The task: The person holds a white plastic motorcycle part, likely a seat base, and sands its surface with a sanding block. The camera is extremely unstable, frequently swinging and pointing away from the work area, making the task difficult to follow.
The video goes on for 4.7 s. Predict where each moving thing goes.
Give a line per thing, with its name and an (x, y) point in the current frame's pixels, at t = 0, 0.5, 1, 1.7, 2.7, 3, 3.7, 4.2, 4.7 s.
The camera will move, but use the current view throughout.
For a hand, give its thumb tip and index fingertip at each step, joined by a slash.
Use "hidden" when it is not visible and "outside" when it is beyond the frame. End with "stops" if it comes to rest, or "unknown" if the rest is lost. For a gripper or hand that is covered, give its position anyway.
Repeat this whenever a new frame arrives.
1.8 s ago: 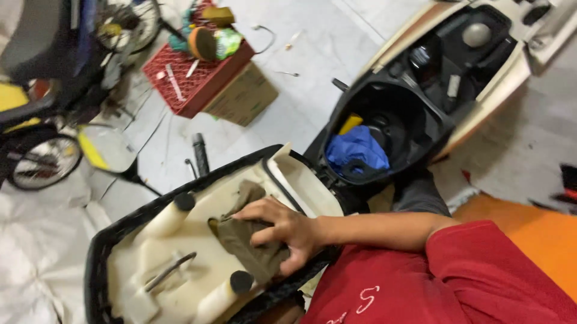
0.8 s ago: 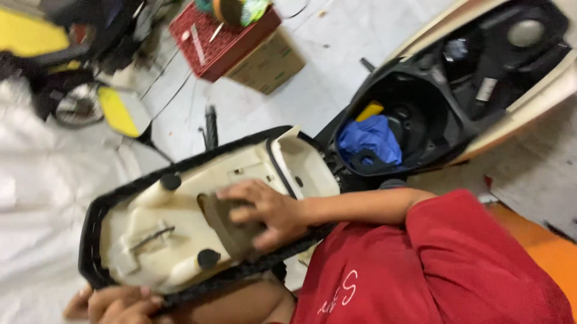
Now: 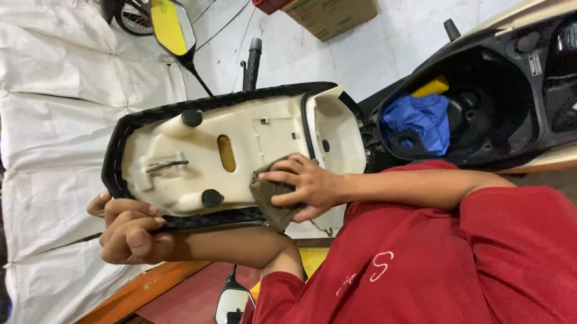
olive-brown sanding pad: (275, 193) (277, 165) (274, 131) (284, 159) (281, 141) (286, 161) (279, 143) (279, 157) (284, 148)
motorcycle seat with white plastic base: (231, 155) (216, 160) (212, 161) (204, 167) (204, 164) (199, 162) (204, 165) stops
left hand: (131, 226)/(159, 225) (117, 230)/(150, 224) (116, 230)/(149, 223) (112, 241)/(148, 231) (120, 242)/(149, 228) (115, 242)/(147, 229) (114, 245)/(146, 232) (110, 257)/(145, 239) (116, 247)/(147, 234)
right hand: (287, 217)/(270, 199) (286, 185)/(272, 162) (278, 160)/(269, 131) (296, 179)/(280, 164) (292, 162)/(279, 147) (298, 182)/(285, 172) (288, 167)/(276, 144) (291, 180)/(276, 158) (294, 169)/(280, 148)

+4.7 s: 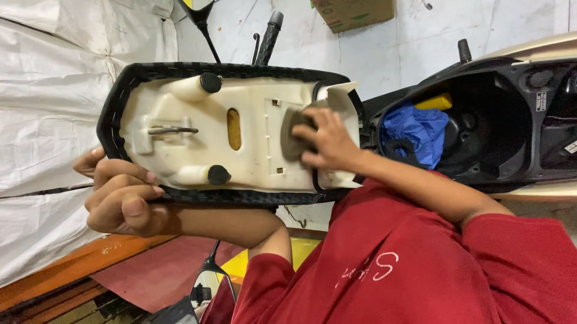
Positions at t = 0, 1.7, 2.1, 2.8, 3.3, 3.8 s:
olive-brown sanding pad: (299, 132) (293, 124) (297, 117) (287, 153) (294, 120) (290, 111)
motorcycle seat with white plastic base: (234, 131) (229, 120) (227, 123) stops
left hand: (130, 197)/(157, 191) (127, 178)/(152, 178) (119, 182)/(147, 184) (133, 198)/(160, 189) (132, 195)/(158, 186) (129, 197)/(157, 185)
right hand: (304, 156)/(295, 132) (303, 153)/(295, 129) (304, 139)/(297, 116) (298, 173)/(289, 152) (299, 143)/(296, 119) (296, 136)/(295, 114)

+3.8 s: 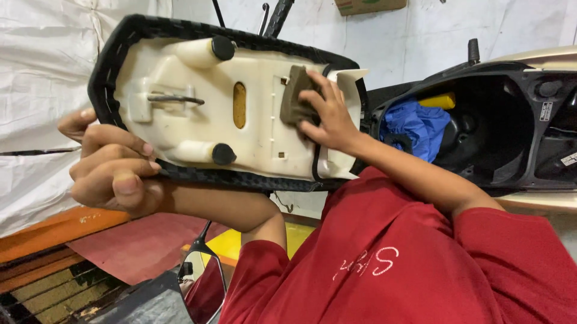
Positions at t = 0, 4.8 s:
olive-brown sanding pad: (298, 98) (296, 127)
right hand: (301, 125)/(303, 102) (289, 152)/(297, 119)

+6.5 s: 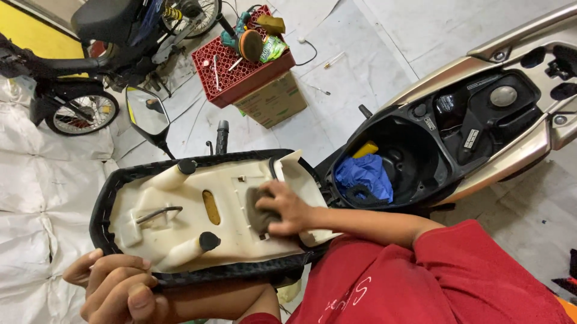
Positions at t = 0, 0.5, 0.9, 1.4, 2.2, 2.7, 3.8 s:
olive-brown sanding pad: (261, 210) (262, 194) (263, 196) (267, 194) (266, 193) (264, 200) (262, 196)
left hand: (136, 278)/(144, 295) (130, 276)/(144, 283) (134, 279)/(144, 290) (136, 280)/(146, 287) (128, 283)/(146, 277) (137, 277)/(154, 276) (134, 273)/(143, 286)
right hand: (269, 226)/(260, 204) (266, 214)/(259, 193) (269, 216)/(260, 194) (269, 212)/(264, 192) (274, 210)/(270, 198) (279, 214)/(272, 207) (275, 206)/(257, 193)

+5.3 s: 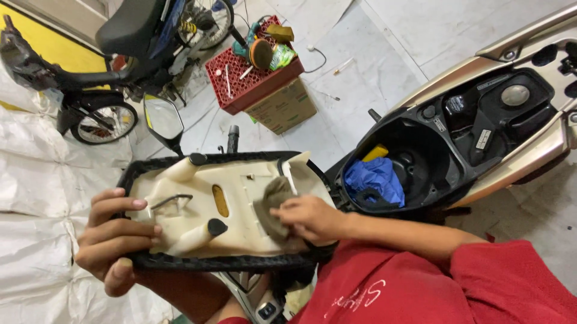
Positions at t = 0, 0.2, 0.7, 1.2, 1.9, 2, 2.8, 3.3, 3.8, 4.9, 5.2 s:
olive-brown sanding pad: (274, 206) (278, 204) (274, 200) (272, 200) (277, 197) (275, 194) (277, 195) (275, 195) (272, 196) (261, 182) (270, 193)
motorcycle seat with white plastic base: (222, 204) (226, 208) (221, 209) (220, 202) (225, 203) (223, 202) (223, 204) (222, 208) (220, 208) (192, 201) (212, 206)
left hand: (125, 263)/(152, 232) (119, 266)/(156, 240) (113, 264)/(147, 244) (111, 257)/(146, 236) (117, 254)/(152, 236) (115, 255)/(149, 237) (114, 257)/(149, 237) (114, 259)/(148, 239) (111, 257)/(148, 241) (97, 254)/(139, 238) (131, 264)/(153, 251)
right hand: (295, 228)/(281, 219) (295, 220)/(282, 209) (289, 217)/(274, 199) (290, 220)/(272, 202) (290, 222)/(278, 198) (285, 220)/(274, 193) (284, 232)/(272, 191) (284, 226)/(274, 196) (281, 229)/(275, 203) (264, 218)/(262, 192) (273, 227)/(273, 209)

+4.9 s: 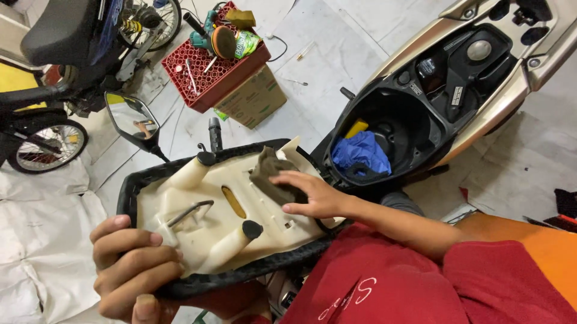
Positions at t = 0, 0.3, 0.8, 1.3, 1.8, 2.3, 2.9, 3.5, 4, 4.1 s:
olive-brown sanding pad: (273, 177) (285, 186) (287, 180) (285, 173) (282, 176) (279, 175) (281, 183) (276, 180) (274, 191) (271, 186)
motorcycle seat with white plastic base: (231, 207) (245, 210) (254, 188) (261, 185) (263, 184) (261, 182) (257, 184) (251, 182) stops
left hand: (149, 288)/(181, 260) (180, 290)/(192, 271) (163, 269)/(190, 247) (167, 273)/(199, 252) (177, 269)/(206, 250) (170, 269)/(202, 251) (160, 277)/(195, 256) (158, 274)/(194, 259) (154, 275)/(193, 256) (150, 280)/(188, 258)
right hand: (284, 213)/(275, 187) (296, 220)/(291, 202) (298, 207)/(291, 190) (298, 199)/(290, 182) (298, 198)/(287, 183) (297, 202)/(285, 186) (306, 207)/(292, 195) (296, 199)/(280, 185) (301, 210)/(284, 197) (297, 204)/(283, 191)

